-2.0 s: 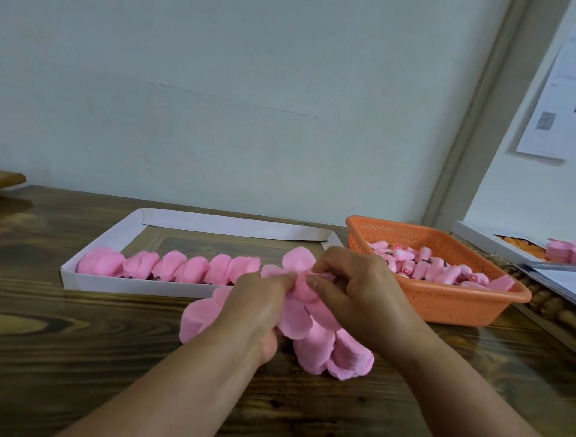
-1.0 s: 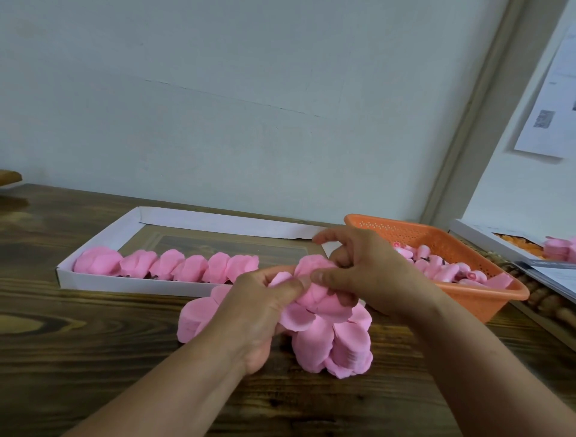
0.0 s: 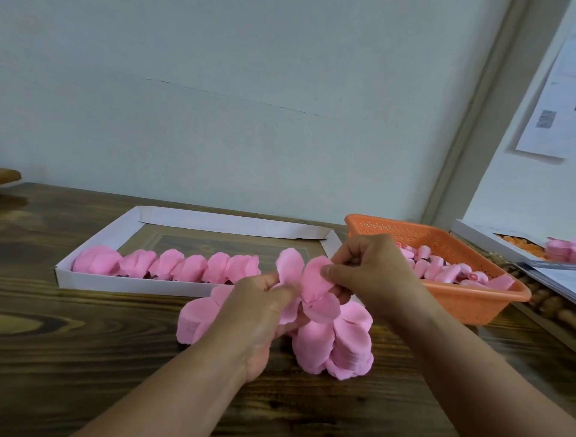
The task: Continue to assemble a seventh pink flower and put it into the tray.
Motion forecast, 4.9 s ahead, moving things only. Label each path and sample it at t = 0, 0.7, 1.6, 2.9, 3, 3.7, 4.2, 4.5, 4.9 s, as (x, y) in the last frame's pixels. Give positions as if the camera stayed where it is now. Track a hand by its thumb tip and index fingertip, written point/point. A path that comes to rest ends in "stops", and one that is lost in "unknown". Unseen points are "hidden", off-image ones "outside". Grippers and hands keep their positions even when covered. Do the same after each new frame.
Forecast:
pink foam rose: (309, 287) (308, 293) (308, 295) (308, 301) (307, 301) (302, 292) (299, 302) (305, 304) (302, 309)
left hand: (300, 283)/(309, 283) (290, 270)/(310, 284) (314, 296)/(322, 299) (310, 291)/(313, 292) (312, 291)/(312, 292) (290, 293)/(306, 295) (284, 281)/(305, 292) (292, 247)/(328, 295) (299, 247)/(334, 302)
right hand: (326, 272)/(334, 275) (314, 276)/(309, 277) (316, 290)/(306, 281) (316, 283)/(315, 284) (314, 284)/(311, 286) (325, 274)/(318, 279) (304, 285)/(296, 289) (306, 282)/(296, 280) (302, 283)/(288, 288)

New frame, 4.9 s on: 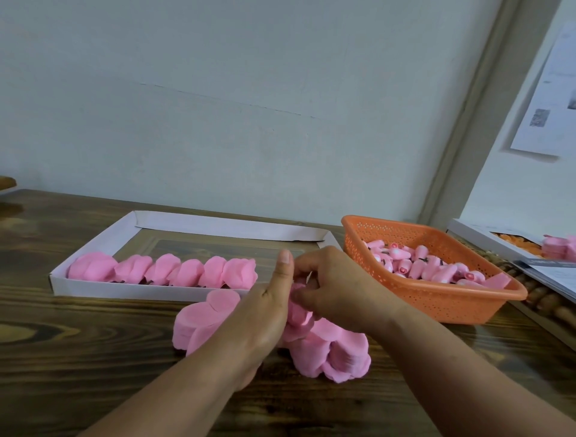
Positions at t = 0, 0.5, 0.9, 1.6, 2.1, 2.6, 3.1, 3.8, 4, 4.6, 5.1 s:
pink foam rose: (298, 313) (300, 297) (300, 297) (305, 295) (300, 311) (301, 300) (300, 296) (297, 286) (298, 286) (298, 293) (296, 291)
left hand: (293, 250)/(330, 304) (287, 280)/(305, 291) (296, 291)/(304, 294) (300, 302)/(303, 301) (297, 294)/(291, 300) (289, 297)/(296, 270) (292, 296)/(299, 272) (293, 282)/(305, 272) (296, 281)/(313, 282) (303, 288)/(318, 295) (300, 289)/(314, 301)
right hand: (297, 286)/(283, 291) (306, 278)/(305, 279) (301, 285)/(289, 274) (314, 282)/(306, 280) (296, 294)/(297, 296) (306, 283)/(307, 287) (306, 281)/(308, 282) (311, 294)/(292, 279) (301, 283)/(298, 273) (294, 277)/(299, 276) (295, 274)/(295, 271)

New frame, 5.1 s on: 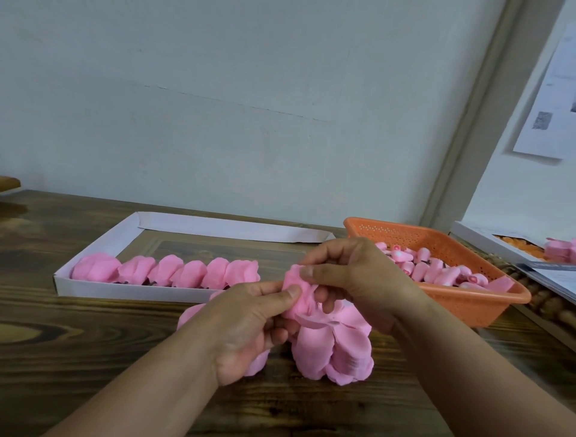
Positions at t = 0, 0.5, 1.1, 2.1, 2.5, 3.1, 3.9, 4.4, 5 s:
pink foam rose: (300, 294) (299, 292) (299, 288) (302, 300) (303, 302) (307, 292) (314, 306) (315, 309) (312, 299)
left hand: (303, 291)/(318, 303) (304, 286)/(319, 297) (308, 284)/(322, 297) (308, 296)/(320, 307) (305, 292)/(323, 307) (300, 285)/(315, 305) (313, 298)/(329, 318) (312, 303)/(328, 322) (315, 292)/(327, 319)
right hand: (298, 276)/(299, 274) (310, 295)/(305, 287) (307, 284)/(308, 286) (307, 293)/(312, 300) (305, 293)/(312, 300) (306, 314)/(308, 286) (313, 280)/(326, 300) (328, 324)/(332, 325) (321, 302)/(336, 321)

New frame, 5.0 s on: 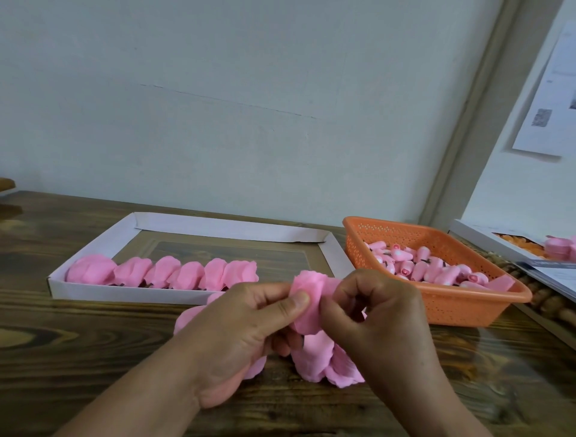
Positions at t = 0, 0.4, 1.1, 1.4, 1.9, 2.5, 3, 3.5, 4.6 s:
pink foam rose: (311, 301) (306, 290) (299, 300) (302, 311) (302, 338) (292, 329) (281, 310) (282, 321) (267, 256)
left hand: (313, 294)/(327, 322) (313, 293)/(330, 309) (318, 297)/(332, 302) (320, 307)/(328, 320) (329, 355)/(331, 359) (345, 318)/(333, 335) (286, 258)/(303, 287) (308, 277)/(310, 302) (268, 216)/(282, 218)
right hand: (320, 304)/(335, 323) (297, 300)/(319, 283) (302, 303)/(306, 295) (307, 300)/(311, 304) (305, 319)/(303, 314) (318, 293)/(319, 250) (288, 313)/(283, 297) (269, 344)/(271, 318) (315, 243)/(312, 227)

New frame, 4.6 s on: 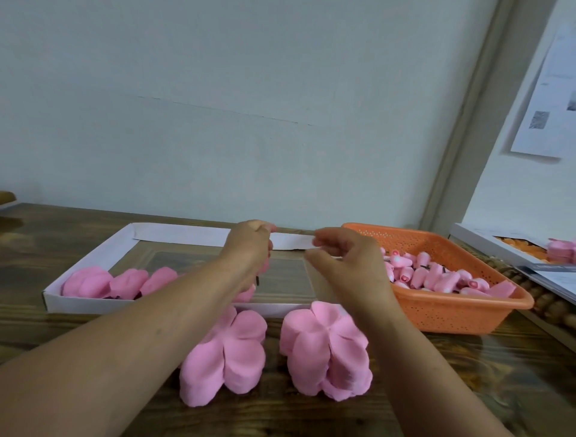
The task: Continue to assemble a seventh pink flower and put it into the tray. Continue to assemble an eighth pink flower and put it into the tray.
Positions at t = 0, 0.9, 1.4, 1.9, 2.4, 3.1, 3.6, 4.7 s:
pink foam rose: (263, 266) (268, 293) hidden hidden hidden (269, 299) (264, 283) (264, 283)
rolled pink bud with stem: hidden hidden hidden hidden hidden hidden (412, 247) (397, 247)
left hand: (264, 226)/(278, 227) (268, 274)/(288, 258) (272, 286)/(281, 278) (271, 288)/(269, 289) (293, 287)/(277, 272) (300, 277)/(278, 282) (308, 318)/(305, 319) (319, 303)/(313, 305)
right hand: (309, 252)/(306, 236) (338, 280)/(337, 270) (340, 280)/(339, 271) (341, 274)/(337, 267) (401, 268)/(406, 270) (395, 286)/(400, 282) (407, 247)/(408, 250) (381, 248)/(385, 239)

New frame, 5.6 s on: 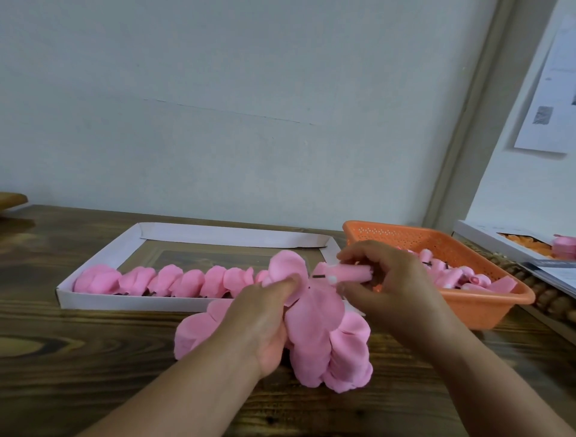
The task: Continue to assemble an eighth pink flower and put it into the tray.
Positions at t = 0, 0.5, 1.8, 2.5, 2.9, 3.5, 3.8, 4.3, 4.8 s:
rolled pink bud with stem: (349, 274) (339, 285) (323, 309) (323, 318) (330, 302) (321, 292) (316, 288) (320, 297) (314, 291)
pink five-petal layer: (307, 293) (305, 302) (306, 319) (317, 334) (323, 327) (311, 319) (310, 319) (309, 324) (307, 315)
left hand: (302, 281)/(308, 280) (303, 287)/(305, 288) (313, 286)/(316, 299) (322, 289)/(333, 319) (333, 321)/(336, 309) (323, 314)/(327, 299) (317, 307)/(324, 299) (322, 308)/(325, 307) (301, 301)/(307, 301)
right hand: (342, 284)/(333, 267) (333, 296)/(327, 286) (330, 316)/(315, 317) (324, 324)/(320, 321) (329, 312)/(328, 289) (324, 309)/(317, 293) (315, 305)/(313, 291) (330, 307)/(317, 290) (315, 307)/(313, 295)

